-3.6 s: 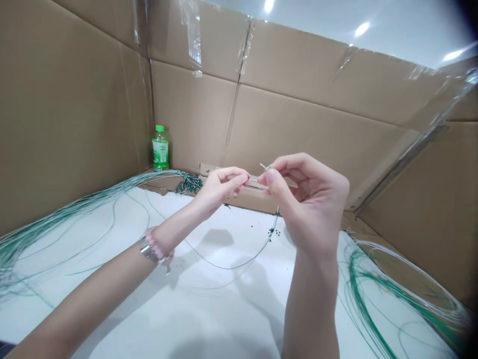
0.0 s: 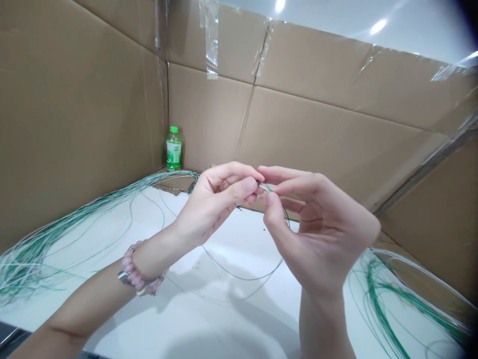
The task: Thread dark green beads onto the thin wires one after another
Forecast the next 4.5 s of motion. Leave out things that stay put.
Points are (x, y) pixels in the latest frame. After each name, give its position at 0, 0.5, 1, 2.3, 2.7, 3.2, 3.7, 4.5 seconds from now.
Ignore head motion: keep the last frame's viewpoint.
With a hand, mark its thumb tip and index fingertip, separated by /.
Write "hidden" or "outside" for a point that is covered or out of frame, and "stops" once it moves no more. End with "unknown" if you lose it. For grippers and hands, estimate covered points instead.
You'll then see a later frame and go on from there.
pair of thin green and white wires: (243, 278) (243, 279) (244, 279) (237, 278) (236, 276) (236, 279) (242, 289) (242, 278)
dark green bead: (259, 183) (260, 186) (264, 188) (253, 178) (256, 182) (256, 184) (258, 198) (255, 190)
left hand: (261, 178)/(264, 181) (264, 183)/(267, 184) (265, 191)/(271, 188) (252, 179)/(255, 182) (255, 184)/(257, 186) (252, 185)/(262, 187) (249, 181)/(249, 185) (252, 192)/(254, 191)
right hand: (266, 202)/(267, 195) (266, 202)/(265, 198) (266, 196)/(265, 194) (268, 194)/(262, 195) (267, 192)/(257, 196) (260, 191)/(254, 192) (259, 204)/(258, 207) (258, 195)/(255, 195)

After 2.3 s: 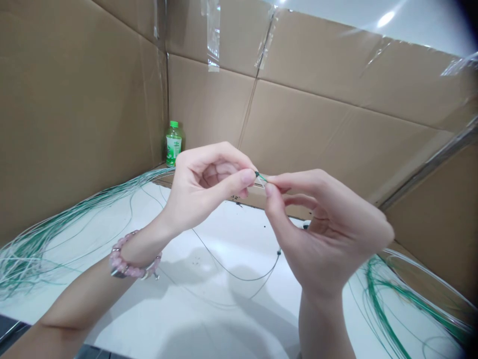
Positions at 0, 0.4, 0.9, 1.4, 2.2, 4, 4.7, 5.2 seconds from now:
pair of thin green and white wires: (239, 277) (238, 275) (238, 278) (243, 288) (244, 277) (291, 283) (261, 281) (259, 281)
dark green bead: (257, 174) (260, 178) (259, 181) (261, 195) (258, 186) hidden hidden hidden
dark green bead: hidden hidden hidden hidden hidden (289, 190) (280, 185) (275, 187)
left hand: (255, 175)/(259, 178) (259, 180)/(260, 182) (255, 181)/(266, 183) (252, 177)/(252, 182) (255, 189)/(257, 188) (292, 185)/(284, 189) (281, 187)/(280, 190) (271, 194)/(281, 194)
right hand: (272, 190)/(267, 192) (271, 189)/(261, 193) (263, 187)/(257, 189) (262, 201)/(261, 204) (261, 192)/(258, 192) (335, 180)/(336, 190) (287, 201)/(289, 200) (289, 200)/(284, 203)

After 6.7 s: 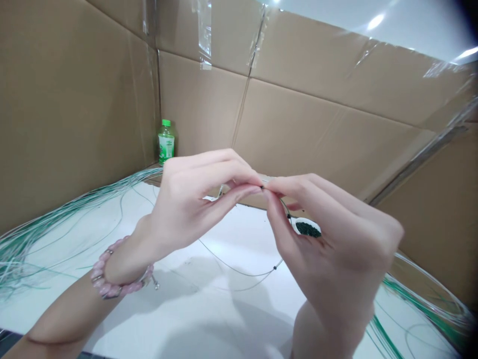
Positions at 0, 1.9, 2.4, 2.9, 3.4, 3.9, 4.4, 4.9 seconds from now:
pair of thin green and white wires: (239, 271) (302, 293) (340, 301) (281, 297) (243, 276) (239, 274) (239, 274) (236, 272)
right hand: (281, 191)/(268, 204) (325, 183)/(335, 195) (358, 183)/(371, 205) (315, 181)/(319, 193) (268, 190)/(267, 187) (260, 198)/(265, 192) (263, 201)/(261, 198) (258, 196)/(255, 194)

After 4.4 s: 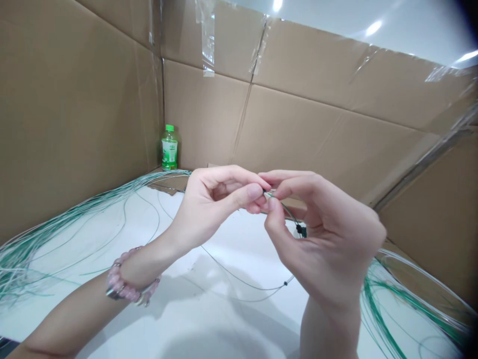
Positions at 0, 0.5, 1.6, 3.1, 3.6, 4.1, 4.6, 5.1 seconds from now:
pair of thin green and white wires: (246, 284) (243, 281) (243, 280) (285, 298) (330, 307) (302, 294) (258, 289) (251, 287)
dark green bead: hidden hidden hidden hidden hidden (287, 191) (265, 177) (267, 184)
left hand: (264, 187)/(274, 191) (263, 188)/(267, 186) (260, 188)/(263, 190) (290, 174)/(292, 176) unknown
right hand: (268, 207)/(268, 206) (264, 203)/(261, 201) (275, 196)/(263, 205) (306, 184)/(309, 198) (359, 185)/(367, 202) (338, 182)/(342, 194) (277, 198)/(283, 196) (273, 203)/(276, 200)

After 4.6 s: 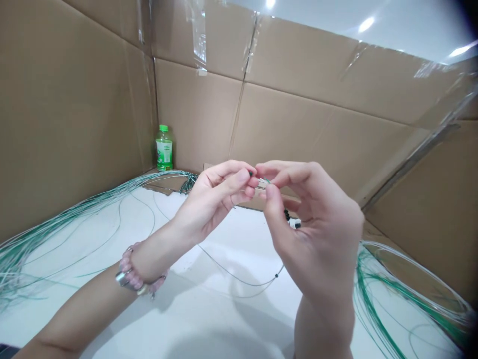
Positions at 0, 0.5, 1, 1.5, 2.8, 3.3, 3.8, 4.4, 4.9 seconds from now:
pair of thin green and white wires: (243, 282) (237, 281) (237, 280) (237, 280) (237, 279) (233, 280) (234, 282) (234, 289) (234, 279)
dark green bead: (252, 174) (253, 181) (253, 184) (252, 181) (256, 187) (251, 178) (253, 181) (249, 178) (250, 182)
left hand: (258, 171)/(257, 174) (259, 176)/(260, 181) (257, 188)/(257, 188) (253, 180)/(257, 182) (259, 190)/(263, 189) (252, 178)/(255, 178) (254, 182)/(254, 181) stops
right hand: (264, 195)/(268, 192) (260, 199)/(261, 196) (267, 197)/(259, 201) (266, 197)/(260, 199) (267, 196)/(258, 200) (269, 189)/(260, 191) (268, 193)/(260, 200) (262, 187)/(256, 191) (256, 191)/(252, 190)

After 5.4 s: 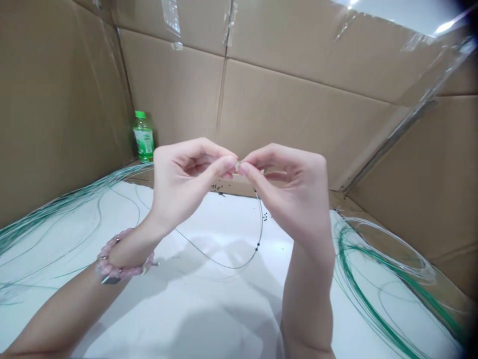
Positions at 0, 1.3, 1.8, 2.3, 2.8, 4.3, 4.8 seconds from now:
pair of thin green and white wires: (224, 266) (306, 270) (250, 272) (221, 274) (217, 273) (212, 272) (210, 274)
dark green bead: hidden hidden (246, 163) (231, 163) (229, 166) (232, 164) (229, 159)
right hand: (244, 167)/(242, 178) (332, 153)/(337, 167) (272, 162)/(275, 168) (248, 187)/(247, 184) (245, 189)/(238, 183) (240, 179)/(231, 172) (244, 173)/(235, 168)

